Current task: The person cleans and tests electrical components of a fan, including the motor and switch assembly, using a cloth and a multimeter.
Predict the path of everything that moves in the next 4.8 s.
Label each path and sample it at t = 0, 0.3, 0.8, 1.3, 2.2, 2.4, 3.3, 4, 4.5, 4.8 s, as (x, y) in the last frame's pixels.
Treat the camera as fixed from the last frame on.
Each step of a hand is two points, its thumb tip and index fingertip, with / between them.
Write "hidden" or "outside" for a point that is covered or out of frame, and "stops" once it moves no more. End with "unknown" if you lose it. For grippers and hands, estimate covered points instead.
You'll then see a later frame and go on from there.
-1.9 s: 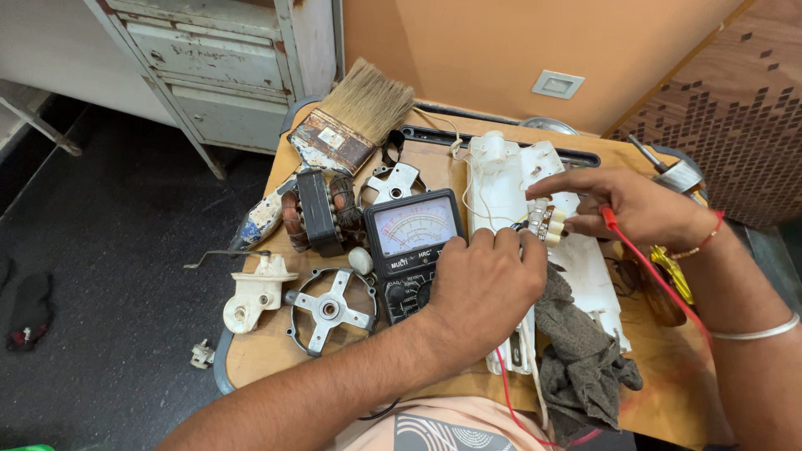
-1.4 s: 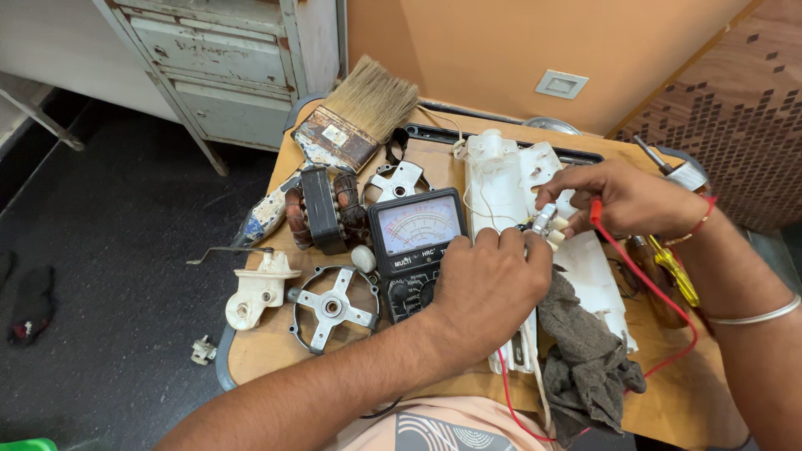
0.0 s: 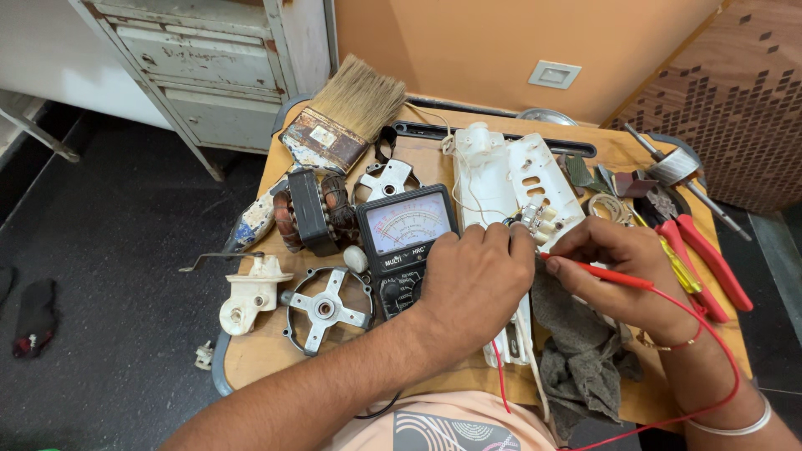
red test probe: (601, 273) (596, 275) (599, 273) (611, 270) (607, 236) (606, 201) (600, 201) (587, 206) (589, 205) (584, 213)
left hand: (507, 268)/(507, 246) (508, 269)/(507, 248) (507, 271)/(506, 251) (499, 282)/(500, 256) (501, 276)/(497, 260) stops
right hand: (561, 269)/(561, 259) (555, 271)/(556, 261) (556, 270)/(557, 258) (567, 264)/(566, 256) (569, 234)/(572, 227) (567, 211)/(566, 209) (561, 216)/(560, 219) (549, 223)/(550, 223) (552, 223)/(552, 223) (548, 236)/(549, 234)

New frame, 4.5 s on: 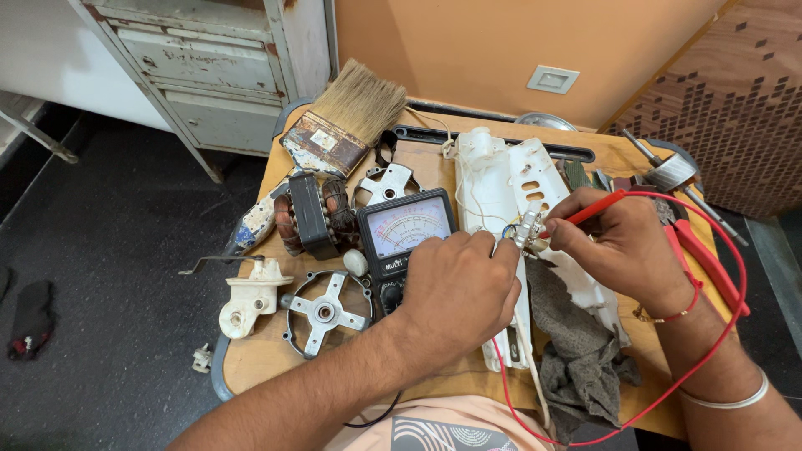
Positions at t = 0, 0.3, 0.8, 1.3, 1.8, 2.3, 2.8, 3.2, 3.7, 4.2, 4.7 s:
red test probe: (589, 210) (584, 218) (582, 219) (581, 218) (580, 218) (580, 220) (579, 222) (675, 210) (614, 204) (541, 268) (534, 254)
black test probe: (508, 233) (506, 233) hidden hidden hidden hidden hidden (532, 230) (539, 256) (501, 250) (520, 255)
left hand: (508, 280)/(497, 266) (508, 280)/(496, 268) (505, 283)/(491, 271) (504, 282)/(491, 272) (503, 282)/(491, 275) (504, 281)/(492, 274) (505, 279)/(492, 275) (519, 247)/(524, 220) (541, 237)/(552, 247) (540, 232)/(546, 233) (536, 278)/(547, 285)
right hand: (552, 228)/(552, 228) (548, 240)/(550, 238) (544, 242)/(546, 240) (543, 240)/(546, 240) (544, 242)/(547, 241) (544, 243)/(547, 242) (544, 244)/(545, 243) (633, 212)/(609, 217) (553, 198)/(552, 159) (534, 232)/(490, 180) (593, 231)/(546, 203)

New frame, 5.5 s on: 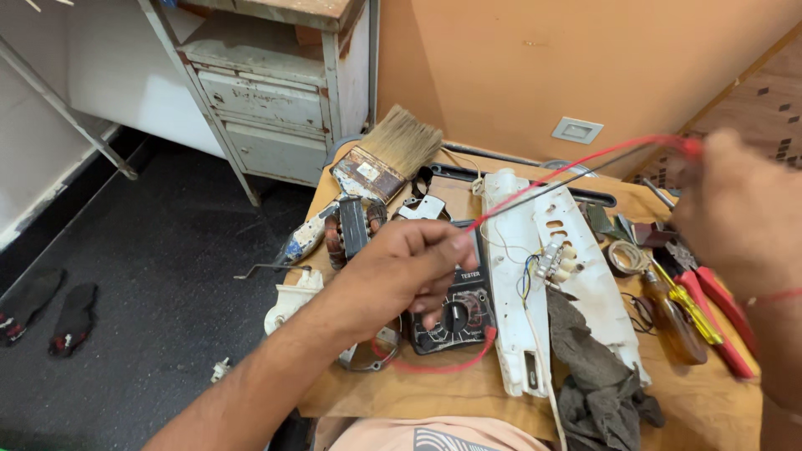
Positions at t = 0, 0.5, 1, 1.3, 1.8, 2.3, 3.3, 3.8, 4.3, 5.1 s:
black analog multimeter: (454, 298) (454, 298) (454, 298) (442, 294) (453, 282) (468, 331) outside outside stops
red test probe: (689, 148) (557, 226) (529, 249) (490, 265) (506, 262) (516, 286) outside outside stops
black test probe: (535, 243) (533, 227) hidden hidden hidden hidden hidden hidden hidden hidden
left hand: (468, 239)/(471, 271) (489, 244)/(505, 296) (503, 281)/(473, 256) (459, 318)/(387, 293) (470, 318)/(410, 284) (470, 291)/(426, 242) outside outside (452, 220)/(467, 160) (566, 346)/(547, 316)
right hand: (674, 174)/(687, 180) (541, 254)/(558, 241) (516, 267)/(533, 269) (483, 276)/(495, 278) (493, 276)/(494, 287) (495, 304)/(514, 295) (578, 357)/(571, 342) (567, 373)/(572, 350) (575, 360)/(573, 299) (656, 308)/(645, 273)

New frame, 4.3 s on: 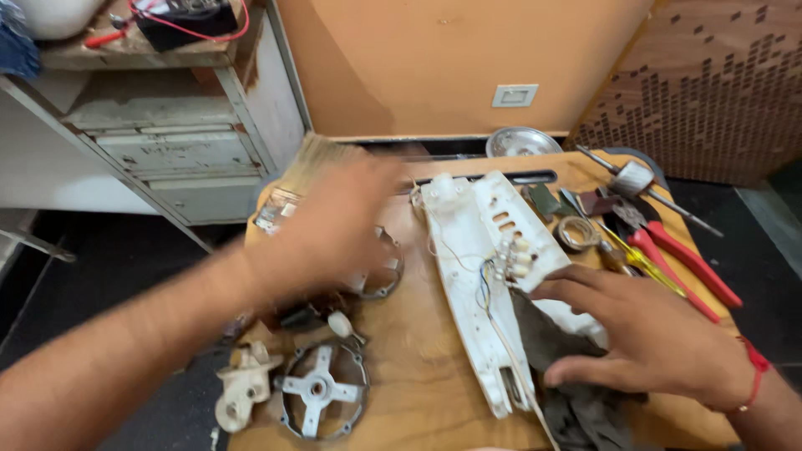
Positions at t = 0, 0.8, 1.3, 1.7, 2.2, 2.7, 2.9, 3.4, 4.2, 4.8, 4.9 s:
white slotted plastic cover: (536, 251) (536, 251) (536, 251) (590, 301) (557, 269) (579, 253) (544, 241) (475, 260) (478, 250) (506, 261) (560, 368)
dark grey cloth: (570, 376) (570, 376) (538, 342) (656, 305) (576, 368) (598, 322) (602, 269) (497, 303) (495, 273) (514, 216) (509, 221)
left hand: (398, 246)/(399, 177) (542, 356)/(516, 327) (517, 303)/(519, 269) (534, 249)/(518, 225) (511, 203)/(496, 197) (527, 120)/(525, 148) (431, 158)/(481, 158) (402, 242)/(493, 218) (408, 234)/(488, 204) (451, 222)/(536, 195) (465, 223)/(542, 196)
right hand: (553, 366)/(541, 298) (625, 291)/(607, 255) (580, 320)/(562, 293) (749, 285)/(700, 260) (627, 371)/(644, 318) (643, 331)/(636, 273) (633, 293)/(626, 244) (538, 336)/(529, 310) (514, 282)/(524, 266) (584, 195)/(593, 158) (554, 200)/(545, 164)

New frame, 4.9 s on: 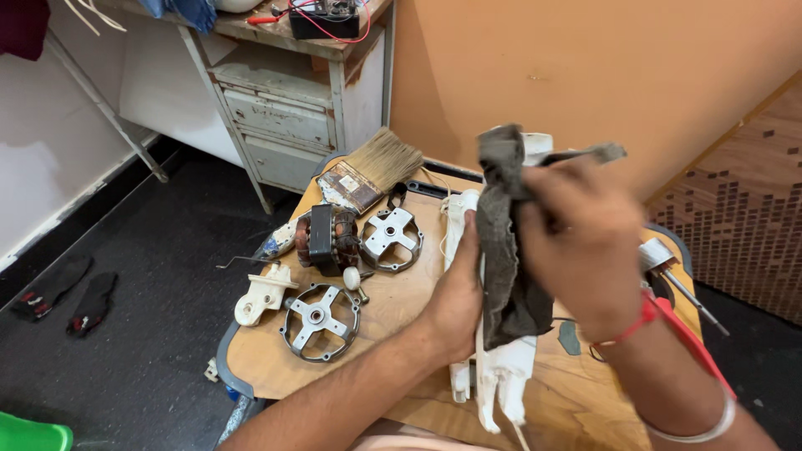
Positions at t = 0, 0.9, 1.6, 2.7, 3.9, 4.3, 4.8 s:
white slotted plastic cover: (505, 351) (487, 262) (482, 289) (477, 262) (465, 253) (462, 233) (449, 222)
dark grey cloth: (511, 238) (557, 212) (519, 265) (539, 283) (537, 289) (484, 283) (474, 272)
left hand: (466, 212)/(536, 214) (459, 212)/(525, 227) (470, 217)/(529, 228) (454, 197)/(506, 228) (436, 187)/(491, 206) (417, 168)/(480, 181) (392, 161)/(466, 166)
right hand: (533, 205)/(529, 170) (622, 168)/(628, 148) (508, 225)/(512, 215) (520, 221)/(503, 213) (537, 258)/(524, 244) (497, 326)/(464, 307) (470, 318)/(442, 288)

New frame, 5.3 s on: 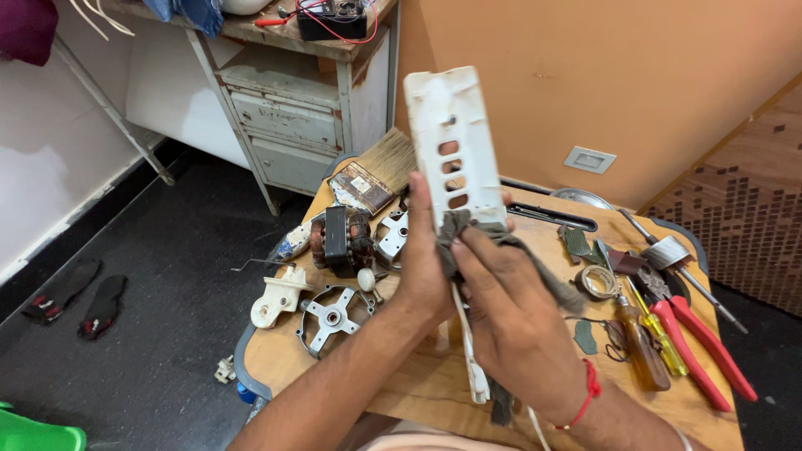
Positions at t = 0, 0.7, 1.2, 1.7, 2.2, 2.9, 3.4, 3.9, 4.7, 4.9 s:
white slotted plastic cover: (464, 207) (478, 239) (482, 164) (492, 279) (501, 319) (526, 251) (504, 284) (506, 255) (440, 235) (422, 259)
dark grey cloth: (482, 244) (540, 344) (461, 259) (544, 196) (510, 236) (580, 253) (535, 226) (535, 201) (649, 422) (587, 409)
left hand: (405, 179)/(479, 170) (431, 198)/(501, 197) (432, 199)/(493, 209) (462, 212)/(525, 214) (509, 257)/(528, 268) (536, 274)/(521, 195) (512, 298)/(507, 233) (513, 289)/(479, 206) (482, 243)/(461, 218) (456, 242)/(448, 232)
right hand: (475, 289)/(462, 249) (549, 268)/(573, 254) (464, 268)/(458, 225) (573, 193)/(608, 178) (526, 216)/(571, 184) (607, 212)/(609, 197) (571, 148)/(575, 154) (556, 238)/(564, 221) (627, 369)/(625, 359) (577, 409)/(576, 375)

